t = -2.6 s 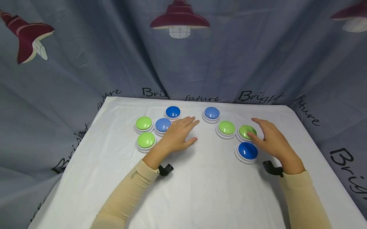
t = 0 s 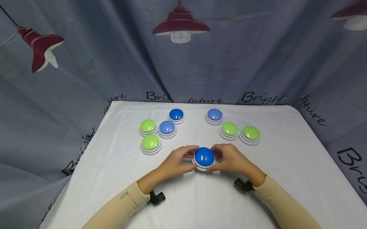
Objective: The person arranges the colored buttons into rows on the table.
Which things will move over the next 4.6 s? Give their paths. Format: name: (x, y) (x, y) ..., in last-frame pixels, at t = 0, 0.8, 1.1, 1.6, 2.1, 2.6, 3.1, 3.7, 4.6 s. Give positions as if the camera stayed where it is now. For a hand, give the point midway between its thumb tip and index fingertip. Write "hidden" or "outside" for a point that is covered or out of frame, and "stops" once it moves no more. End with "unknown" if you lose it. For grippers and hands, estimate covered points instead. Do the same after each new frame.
dark blue button: (204, 158) (175, 174) (171, 179) (167, 183) (167, 185) stops
left hand: (202, 157) (174, 170) (170, 176) (167, 181) (168, 184) (167, 185) (161, 161) (150, 145) (150, 144)
right hand: (212, 162) (183, 177) (179, 183) (176, 186) (176, 187) (176, 190) (175, 172) (167, 146) (161, 147)

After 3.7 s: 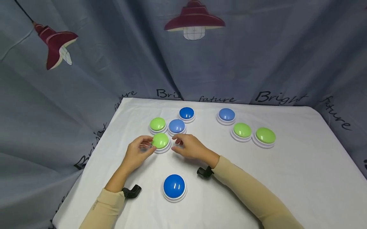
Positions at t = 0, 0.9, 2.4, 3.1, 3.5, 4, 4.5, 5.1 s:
green button: (161, 142) (160, 142) (179, 158) stops
left hand: (159, 143) (160, 143) (178, 158) (180, 162) (179, 162) (177, 161) (172, 138) (174, 126)
right hand: (176, 145) (170, 146) (189, 162) (190, 165) (188, 165) (189, 163) (192, 143) (188, 130)

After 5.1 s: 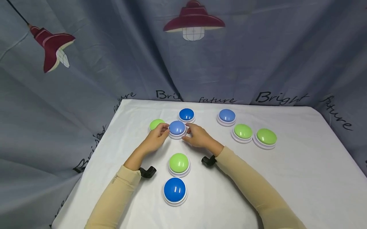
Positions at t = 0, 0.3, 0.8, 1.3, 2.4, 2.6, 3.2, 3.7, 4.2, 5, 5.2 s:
light blue button: (177, 129) (177, 129) (180, 130) (189, 136) (202, 171) (202, 178) (202, 190) (201, 192) stops
left hand: (174, 128) (172, 129) (176, 129) (184, 135) (195, 172) (194, 177) (193, 187) (192, 185) (192, 185) (187, 166) (176, 148)
right hand: (188, 131) (186, 131) (190, 132) (199, 139) (213, 175) (213, 182) (213, 194) (212, 196) (211, 198) (209, 175) (201, 158)

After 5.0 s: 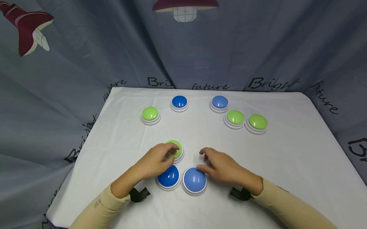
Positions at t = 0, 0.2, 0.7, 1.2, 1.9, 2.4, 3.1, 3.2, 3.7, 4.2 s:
green button: (150, 115) (150, 115) (150, 115) (150, 115) (150, 115) (157, 116) (179, 123) (181, 124) (192, 137) (198, 148)
left hand: (181, 153) (169, 137) (153, 119) (149, 115) (151, 116) (156, 116) (173, 123) (174, 124) (183, 135) (189, 144)
right hand: (203, 161) (195, 146) (177, 123) (165, 115) (158, 114) (165, 115) (187, 123) (190, 125) (201, 138) (208, 149)

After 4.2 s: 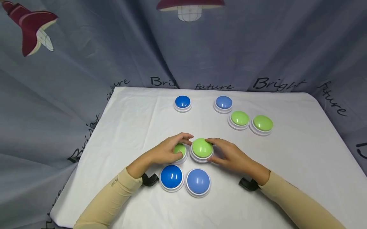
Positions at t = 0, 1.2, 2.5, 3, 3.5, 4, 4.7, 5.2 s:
dark blue button: (182, 103) (182, 103) (182, 103) (183, 103) (182, 103) (189, 107) (205, 120) (217, 137)
left hand: (192, 145) (191, 148) (183, 113) (182, 104) (182, 103) (187, 106) (201, 118) (211, 135)
right hand: (211, 150) (209, 156) (199, 119) (193, 106) (189, 103) (195, 106) (212, 121) (225, 139)

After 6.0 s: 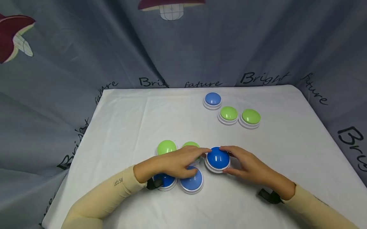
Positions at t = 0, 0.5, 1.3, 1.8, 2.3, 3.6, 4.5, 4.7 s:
dark blue button: (218, 160) (219, 173) (218, 181) stops
green button: (228, 114) (228, 114) (228, 114) (228, 114) (228, 114) (227, 116) (238, 145) (240, 153)
left hand: (208, 160) (210, 175) (210, 179) (213, 167) (218, 130) (226, 115) (236, 146) (239, 154)
right hand: (226, 161) (228, 174) (226, 182) (229, 169) (237, 130) (234, 117) (244, 146) (246, 155)

